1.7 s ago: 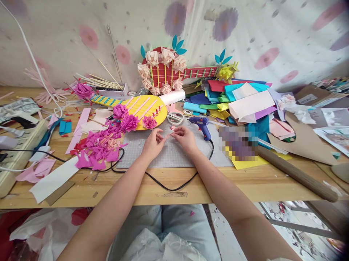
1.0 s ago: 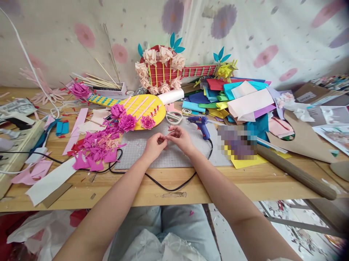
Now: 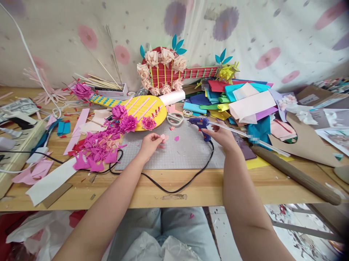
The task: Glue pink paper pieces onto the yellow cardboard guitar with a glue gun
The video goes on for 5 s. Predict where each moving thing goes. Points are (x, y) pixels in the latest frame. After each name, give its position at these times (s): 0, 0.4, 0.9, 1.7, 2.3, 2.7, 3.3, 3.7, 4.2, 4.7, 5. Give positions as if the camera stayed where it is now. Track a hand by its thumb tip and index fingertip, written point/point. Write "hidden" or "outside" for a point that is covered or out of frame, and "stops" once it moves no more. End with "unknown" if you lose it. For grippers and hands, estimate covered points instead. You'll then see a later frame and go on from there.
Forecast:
blue hot glue gun: (203, 124) (206, 122) (186, 131) (186, 131) (197, 124) (202, 122) stops
small light pink paper piece: (163, 137) (164, 136) (162, 137) (163, 136) (164, 137) (163, 138) (166, 131) (165, 134) (164, 137) (171, 128) (169, 122)
left hand: (167, 135)/(162, 140) (168, 135)/(162, 140) (166, 135)/(161, 139) (167, 136)/(161, 140) (168, 138)/(162, 140) (166, 137)/(158, 137) (164, 141)/(166, 131) (162, 141)/(167, 127) (165, 138)/(159, 124) (155, 125)/(154, 110) (160, 125)/(162, 125)
right hand: (201, 130)/(209, 131) (196, 125)/(197, 130) (179, 137)/(186, 142) (179, 136)/(187, 142) (189, 128)/(190, 135) (195, 125)/(199, 129) (176, 142)/(174, 133) (170, 141)/(169, 135) (166, 138)/(173, 131) (171, 129)/(177, 123) (170, 121)/(178, 118)

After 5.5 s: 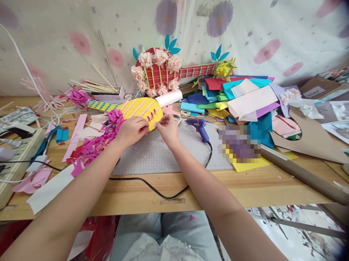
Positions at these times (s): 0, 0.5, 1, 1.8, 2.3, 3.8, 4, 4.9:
left hand: (146, 127)/(149, 129) (145, 128)/(147, 130) (146, 127)/(147, 129) (145, 127)/(148, 128) (146, 127)/(147, 129) (162, 144)/(162, 143) (164, 146)/(165, 141) (160, 145)/(163, 134)
right hand: (156, 124)/(162, 120) (153, 126)/(156, 124) (152, 127)/(155, 125) (152, 130)/(153, 124) (151, 129)/(153, 123) (173, 135)/(173, 136) (174, 138)/(171, 134) (178, 138)/(175, 133)

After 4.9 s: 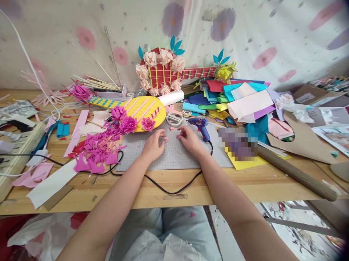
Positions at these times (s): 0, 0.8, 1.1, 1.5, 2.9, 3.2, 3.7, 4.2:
blue hot glue gun: (202, 125) (202, 125) (202, 125) (202, 125) (202, 125) (200, 124) (200, 124) (186, 133)
small magenta paper piece: (178, 137) (168, 139) (169, 140) (168, 140) (164, 139) (164, 138) (166, 139) (162, 138)
left hand: (162, 143)/(165, 132) (168, 140)/(162, 136) (167, 140)/(163, 136) (166, 141)/(164, 136) (165, 135)/(160, 136) (165, 136)/(162, 136) (170, 139)/(165, 140) (166, 139)/(163, 139)
right hand: (180, 137)/(177, 131) (169, 139)/(171, 131) (169, 141)/(170, 134) (169, 142)/(171, 142) (200, 138)/(210, 142) (194, 131)/(199, 132) (193, 129)/(192, 132) (181, 139)/(182, 139)

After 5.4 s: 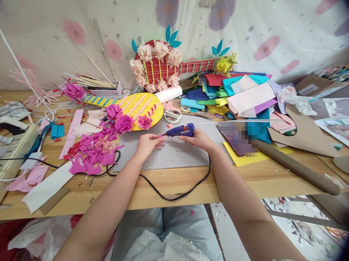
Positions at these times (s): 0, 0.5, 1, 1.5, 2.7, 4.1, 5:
blue hot glue gun: (183, 130) (183, 131) (196, 121) (198, 122) stops
small magenta paper piece: (160, 136) (160, 136) (162, 137) (163, 136) (156, 129) (154, 127) (151, 125)
left hand: (165, 138)/(162, 137) (166, 139)/(163, 138) (166, 138)/(162, 138) (165, 135)/(164, 136) (157, 130)/(156, 127) (148, 123)/(144, 106) (147, 123)/(141, 107)
right hand: (178, 137)/(180, 136) (178, 137)/(179, 136) (188, 125)/(190, 130) (191, 126)/(198, 129) (155, 131)/(159, 129) (157, 126)/(159, 121) (152, 125)/(156, 120)

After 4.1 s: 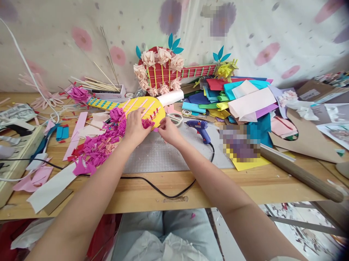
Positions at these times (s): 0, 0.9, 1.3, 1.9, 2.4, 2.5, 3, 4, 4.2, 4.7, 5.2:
left hand: (151, 126)/(147, 110) (149, 126)/(143, 111) (149, 127)/(144, 111) (155, 132)/(149, 111) (150, 130)/(147, 112) (150, 131)/(148, 112) (148, 133)/(151, 131) (164, 139)/(163, 144) (165, 140)/(164, 145) (162, 143)/(165, 141) (145, 131)/(145, 133)
right hand: (159, 129)/(161, 125) (154, 128)/(158, 124) (155, 126)/(160, 122) (155, 127)/(160, 122) (157, 126)/(160, 122) (159, 125)/(162, 121) (172, 129)/(174, 130) (175, 128)/(175, 129) stops

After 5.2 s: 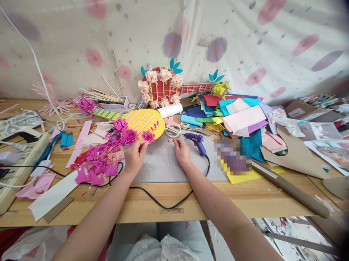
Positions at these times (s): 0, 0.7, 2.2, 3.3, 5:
yellow cardboard guitar: (139, 124) (139, 124) (139, 123) (164, 87) (138, 98)
left hand: (147, 143)/(147, 145) (142, 126)/(141, 123) unknown
right hand: (175, 141)/(172, 141) (166, 125)/(167, 127) (165, 123)/(164, 124) (186, 117)/(186, 114) (153, 126)/(153, 122)

